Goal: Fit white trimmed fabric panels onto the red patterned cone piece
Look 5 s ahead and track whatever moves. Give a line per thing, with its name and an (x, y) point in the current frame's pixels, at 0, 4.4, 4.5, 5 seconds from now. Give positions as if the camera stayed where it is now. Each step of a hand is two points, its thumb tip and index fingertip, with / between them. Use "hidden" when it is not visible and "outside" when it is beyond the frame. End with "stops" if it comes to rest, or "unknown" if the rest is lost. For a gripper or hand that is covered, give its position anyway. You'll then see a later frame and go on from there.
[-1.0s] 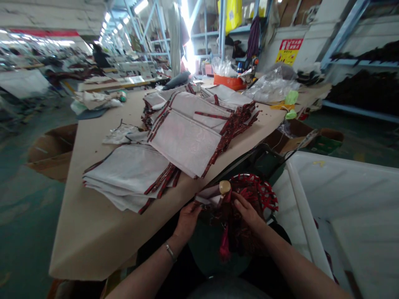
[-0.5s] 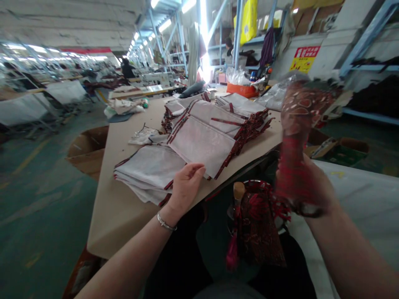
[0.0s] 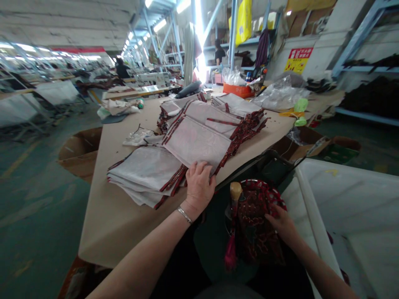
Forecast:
red patterned fabric piece with white lining: (197, 144) (254, 224) (249, 223) (249, 223)
red patterned fabric piece with white lining: hidden (193, 146) (193, 146) (182, 155)
left hand: (211, 176)/(212, 170) (203, 178)/(205, 179) (199, 179)/(203, 181) (185, 188)/(190, 190)

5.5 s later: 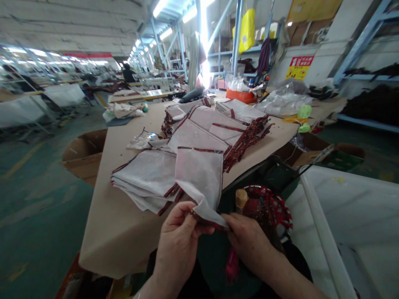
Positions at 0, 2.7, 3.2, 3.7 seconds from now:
red patterned fabric piece with white lining: (201, 183) (238, 214) (295, 133) (260, 231)
right hand: (233, 226)/(219, 219) (244, 209)/(241, 211) (284, 156)/(272, 156) (273, 222)/(276, 214)

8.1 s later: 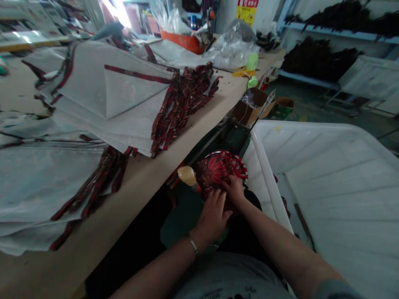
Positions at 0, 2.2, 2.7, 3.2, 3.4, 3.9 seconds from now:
red patterned fabric piece with white lining: (44, 179) (44, 179) (44, 179) (43, 183) (34, 184) (27, 190)
left hand: (227, 212)/(226, 195) (91, 269)/(104, 255) (61, 220)/(70, 216) (47, 219)/(55, 221) (22, 222)/(38, 224) outside/(4, 247)

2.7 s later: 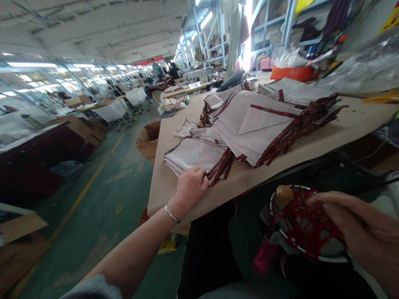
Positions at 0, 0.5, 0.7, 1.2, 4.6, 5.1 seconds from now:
red patterned fabric piece with white lining: (195, 156) (194, 156) (191, 154) (189, 156) (270, 190) (295, 182)
left hand: (205, 177)/(206, 178) (201, 174)/(201, 177) (197, 170)/(198, 174) (189, 174)/(192, 178) (253, 182)/(254, 180) (274, 177)/(276, 177)
right hand: (313, 203)/(305, 199) (211, 167)/(208, 169) (203, 168)/(201, 168) (196, 171)/(197, 175) unknown

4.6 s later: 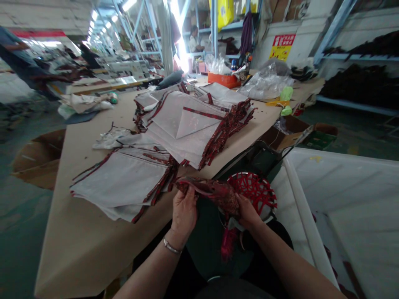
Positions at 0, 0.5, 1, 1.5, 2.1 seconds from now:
red patterned fabric piece with white lining: (212, 193) (216, 191) (226, 210) (232, 219) (232, 219)
red patterned fabric piece with white lining: (122, 179) (122, 179) (122, 179) (118, 180) (94, 198)
left hand: (198, 188)/(199, 185) (208, 183)/(211, 181) (145, 203)/(145, 199) (141, 196)/(147, 200) (110, 224)/(124, 224)

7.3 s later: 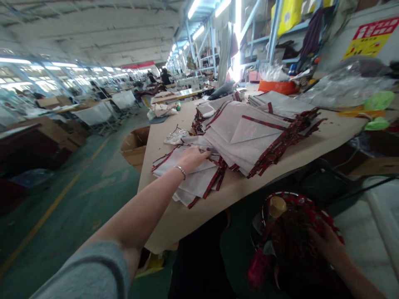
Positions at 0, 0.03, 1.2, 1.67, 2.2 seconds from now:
red patterned fabric piece with white lining: (190, 173) (190, 173) (179, 168) (199, 187) (274, 253)
left hand: (210, 152)/(203, 155) (210, 153)/(203, 155) (182, 185)/(188, 185) (191, 224)/(196, 223) (269, 255)/(262, 262)

